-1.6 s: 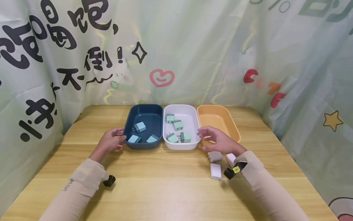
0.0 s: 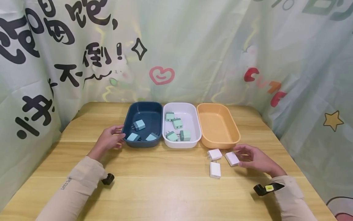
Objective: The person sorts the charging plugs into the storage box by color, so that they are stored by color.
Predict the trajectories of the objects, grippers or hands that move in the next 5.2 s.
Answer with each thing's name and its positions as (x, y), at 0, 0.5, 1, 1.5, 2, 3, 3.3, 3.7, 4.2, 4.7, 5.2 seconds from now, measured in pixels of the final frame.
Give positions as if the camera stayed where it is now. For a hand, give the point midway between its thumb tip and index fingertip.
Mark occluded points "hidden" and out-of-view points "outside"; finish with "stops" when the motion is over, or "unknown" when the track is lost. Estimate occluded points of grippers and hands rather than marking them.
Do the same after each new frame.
white charging plug: (232, 159) (232, 159) (232, 161) (232, 159) (230, 157) (227, 147) (226, 143) (224, 137) (220, 130) (218, 126) (215, 123)
right hand: (239, 158) (237, 161) (236, 161) (236, 159) (235, 158) (232, 148) (231, 145) (228, 138) (224, 131) (222, 128) (219, 125)

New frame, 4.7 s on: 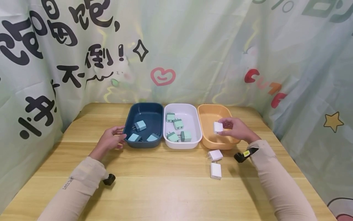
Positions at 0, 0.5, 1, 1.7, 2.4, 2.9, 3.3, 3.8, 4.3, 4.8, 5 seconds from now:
white charging plug: (218, 127) (216, 124) (214, 122) (213, 123) (206, 129) stops
right hand: (222, 129) (220, 125) (218, 124) (217, 124) (221, 125) (224, 134) (226, 147) (225, 164) (221, 169) (220, 173) (219, 173)

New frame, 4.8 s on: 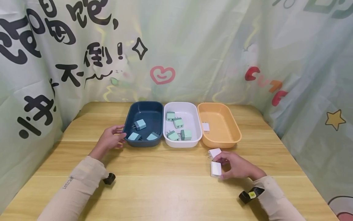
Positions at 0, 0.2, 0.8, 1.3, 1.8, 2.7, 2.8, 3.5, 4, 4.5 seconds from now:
white charging plug: (216, 169) (216, 169) (215, 169) (218, 162) (218, 155) (218, 142) (218, 141) (217, 134) (217, 130) (217, 127)
right hand: (220, 171) (219, 172) (221, 172) (223, 165) (223, 157) (223, 144) (223, 142) (222, 135) (221, 131) (221, 129)

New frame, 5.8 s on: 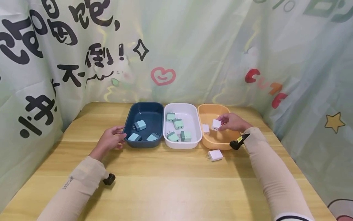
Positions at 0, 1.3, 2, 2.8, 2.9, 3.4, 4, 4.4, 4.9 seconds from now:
right hand: (221, 126) (226, 130) (227, 145) (225, 159) (224, 160) (220, 160) stops

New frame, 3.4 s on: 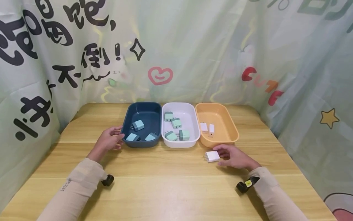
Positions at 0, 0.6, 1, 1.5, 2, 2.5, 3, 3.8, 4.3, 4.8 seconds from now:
white charging plug: (212, 156) (212, 158) (212, 156) (213, 155) (214, 150) (214, 145) (215, 138) (214, 127) (213, 122) (212, 117)
right hand: (219, 158) (217, 159) (217, 159) (219, 158) (220, 152) (220, 146) (221, 140) (221, 129) (219, 123) (218, 119)

